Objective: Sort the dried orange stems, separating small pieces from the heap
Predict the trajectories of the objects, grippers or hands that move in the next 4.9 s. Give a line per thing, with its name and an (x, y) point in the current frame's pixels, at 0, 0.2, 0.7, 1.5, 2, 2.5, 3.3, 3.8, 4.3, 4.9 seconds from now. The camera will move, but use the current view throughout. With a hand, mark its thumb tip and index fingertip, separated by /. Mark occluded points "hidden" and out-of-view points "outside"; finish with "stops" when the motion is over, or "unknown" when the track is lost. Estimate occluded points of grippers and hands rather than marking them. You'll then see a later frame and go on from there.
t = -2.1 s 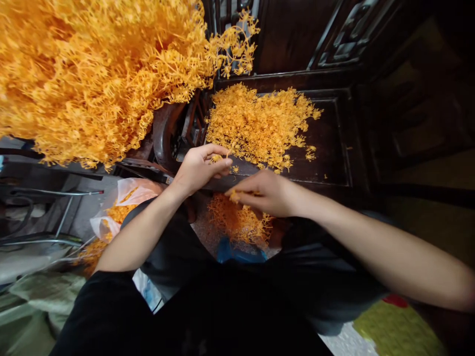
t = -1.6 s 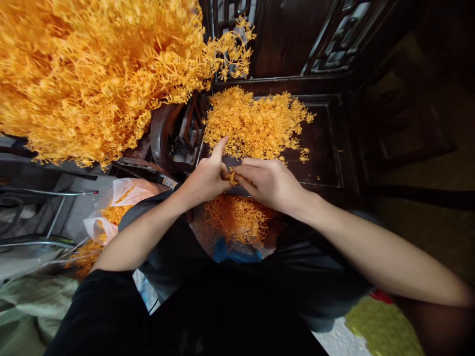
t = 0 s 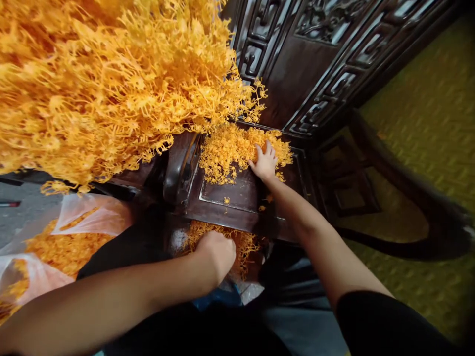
pile of small orange florets: (239, 149) (240, 152) (242, 152) (242, 152) (243, 156) (248, 151) stops
orange flower sprig: hidden hidden hidden hidden hidden hidden hidden outside hidden (267, 165)
left hand: (219, 260)/(223, 260) (217, 256)/(223, 256) (221, 263)/(226, 264) (216, 267)/(220, 267) (222, 257)/(222, 259) (183, 136)/(179, 101) (181, 143)/(175, 118) (161, 125)/(147, 71) (156, 131)/(142, 93) (267, 204)/(260, 144)
right hand: (247, 159)/(256, 145) (251, 162)/(259, 144) (259, 199)/(273, 177) (253, 197)/(246, 187) (253, 179)/(250, 177) (172, 71)/(142, 2) unknown

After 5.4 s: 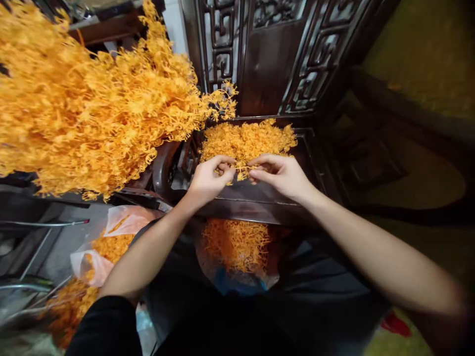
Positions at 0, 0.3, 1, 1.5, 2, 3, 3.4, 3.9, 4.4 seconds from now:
orange flower sprig: (241, 169) (248, 167) (254, 174) (246, 185) (258, 181) (249, 192) (251, 186) (247, 184) (178, 136)
left hand: (235, 169)/(236, 164) (256, 175)/(246, 158) (255, 178)/(252, 175) (243, 183)/(238, 182) (260, 183)/(249, 182) (249, 181)/(236, 182) (248, 182)/(236, 181) (246, 168)/(228, 180) (196, 146)/(194, 154)
right hand: (249, 175)/(248, 167) (254, 176)/(250, 174) (255, 179)/(251, 174) (279, 157)/(278, 156) (253, 189)/(248, 180) (285, 141)/(281, 157) (250, 170)/(244, 191) (251, 198)/(258, 213) (251, 261)/(269, 271)

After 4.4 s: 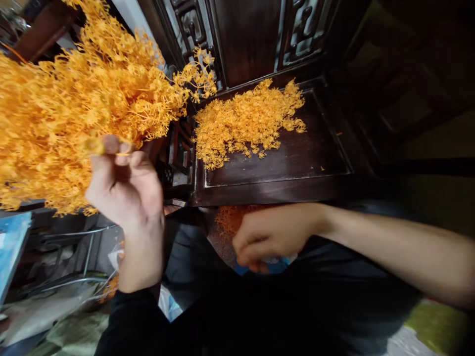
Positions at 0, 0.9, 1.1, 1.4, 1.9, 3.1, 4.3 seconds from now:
orange flower sprig: (104, 148) (211, 172) (211, 173) (209, 172) (210, 182) (216, 186) (218, 184)
left hand: (134, 153)/(140, 161) (210, 166)/(200, 173) (203, 156)/(191, 159) (207, 164)/(203, 164) (210, 182)/(208, 179) (222, 189)/(216, 190) (220, 188)/(218, 188)
right hand: (236, 262)/(262, 267) (242, 250)/(255, 261) (243, 241)/(234, 249) (255, 137)/(256, 135) unknown

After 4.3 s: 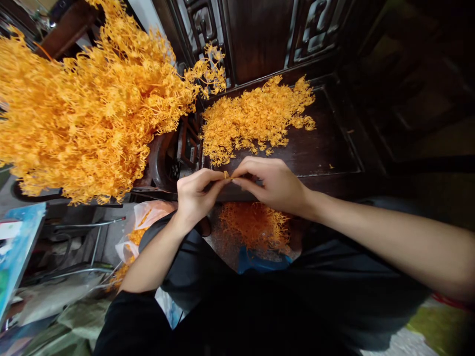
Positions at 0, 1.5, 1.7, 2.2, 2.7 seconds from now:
orange flower sprig: (227, 176) (227, 181) (230, 179) (235, 177) (238, 178)
right hand: (235, 179)/(232, 180) (236, 186)/(235, 187) (240, 181)/(239, 181) (244, 179)/(252, 183) (246, 182)/(250, 185)

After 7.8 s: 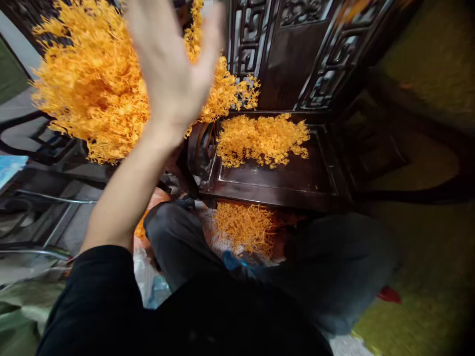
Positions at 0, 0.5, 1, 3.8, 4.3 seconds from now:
branched orange flower sprig: hidden (254, 163) (270, 152) (249, 165) (247, 166)
left hand: (209, 7)/outside (252, 147)/(249, 148) (264, 137)/(248, 149) (261, 151)/(255, 162) (262, 153)/(257, 164)

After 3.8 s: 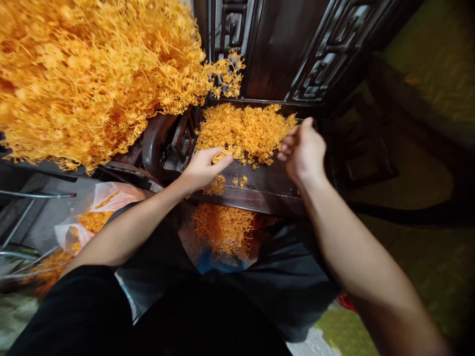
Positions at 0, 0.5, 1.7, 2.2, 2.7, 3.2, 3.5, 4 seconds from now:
branched orange flower sprig: (217, 173) (215, 174) (222, 177) (214, 170) (212, 183) (223, 182) (225, 184) (225, 190)
left hand: (232, 157)/(225, 168) (232, 160)/(228, 171) (239, 164)/(234, 167) (233, 148)/(239, 149) (242, 153)/(234, 170) (245, 157)/(234, 173) (248, 157)/(235, 139) (248, 162)/(243, 145)
right hand: (313, 111)/(276, 124) (280, 123)/(268, 127) (279, 130)/(284, 138) (231, 161)/(235, 156) (269, 128)/(272, 139) (235, 164)/(237, 152) (242, 157)/(243, 135) (269, 144)/(268, 128)

